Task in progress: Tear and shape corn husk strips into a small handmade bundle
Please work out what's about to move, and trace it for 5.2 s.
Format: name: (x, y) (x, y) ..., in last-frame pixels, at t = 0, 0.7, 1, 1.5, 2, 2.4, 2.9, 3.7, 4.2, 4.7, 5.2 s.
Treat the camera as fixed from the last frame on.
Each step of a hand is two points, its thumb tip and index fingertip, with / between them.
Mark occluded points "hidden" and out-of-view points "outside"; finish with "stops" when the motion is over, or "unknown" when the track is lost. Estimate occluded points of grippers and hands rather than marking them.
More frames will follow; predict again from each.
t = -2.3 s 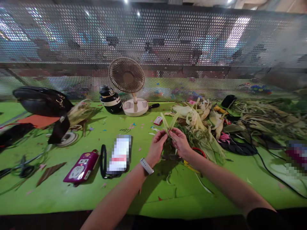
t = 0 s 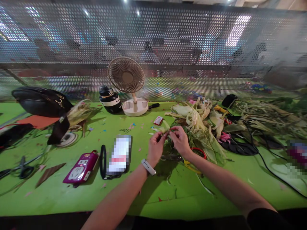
left hand: (168, 135)/(167, 133) (170, 137)/(169, 136) (170, 136)/(167, 133) (167, 134)/(163, 131) (170, 136)/(166, 132) (168, 135)/(163, 128) (167, 134)/(162, 132) (170, 137)/(168, 136) (173, 140)/(171, 138) (167, 134)/(164, 132) (166, 133)/(164, 130)
right hand: (170, 132)/(172, 131) (172, 131)/(170, 132) (170, 130)/(172, 132) (170, 132)/(172, 133) (172, 129)/(173, 132) (172, 127)/(173, 132) (170, 134)/(170, 134) (168, 141)/(165, 140) (169, 133)/(168, 134) (169, 133)/(170, 132) (170, 131)/(171, 132)

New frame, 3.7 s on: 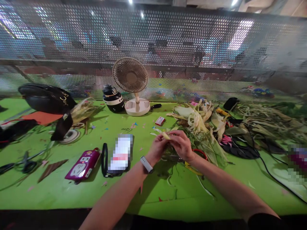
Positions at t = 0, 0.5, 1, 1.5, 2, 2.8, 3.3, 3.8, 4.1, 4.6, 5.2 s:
small bundle of corn husk strips: (166, 135) (169, 132) (170, 130) (171, 129) (171, 129) (172, 128) (170, 129) (174, 130) (176, 133) (177, 139) (176, 139)
left hand: (172, 138)/(170, 136) (175, 141)/(172, 138) (168, 134)/(165, 132) (168, 133)/(166, 131) (169, 134)/(167, 131) (168, 133)/(166, 132) (169, 134)/(167, 132) (174, 136)/(170, 131) (177, 138)/(174, 132) (175, 140)/(173, 135) (174, 137)/(172, 135)
right hand: (170, 141)/(166, 141) (171, 133)/(170, 134) (171, 133)/(171, 133) (172, 132)/(173, 133) (172, 132)/(171, 133) (173, 130)/(172, 134) (171, 131)/(170, 134) (173, 134)/(172, 133) (178, 135)/(176, 134) (181, 140)/(174, 138) (180, 141)/(173, 140)

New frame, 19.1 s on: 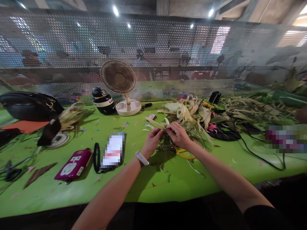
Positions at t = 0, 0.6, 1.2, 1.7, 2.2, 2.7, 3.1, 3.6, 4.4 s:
left hand: (165, 131)/(166, 129) (164, 131)/(165, 127) (167, 131)/(167, 129) (166, 131)/(166, 130) (164, 131)/(163, 128) stops
right hand: (167, 130)/(166, 132) (169, 127)/(168, 128) (167, 130)/(167, 131) (166, 131)/(167, 130) (168, 129)/(168, 130) (167, 128)/(167, 131) (169, 133)/(164, 133) (168, 136)/(163, 135) (168, 132)/(166, 132)

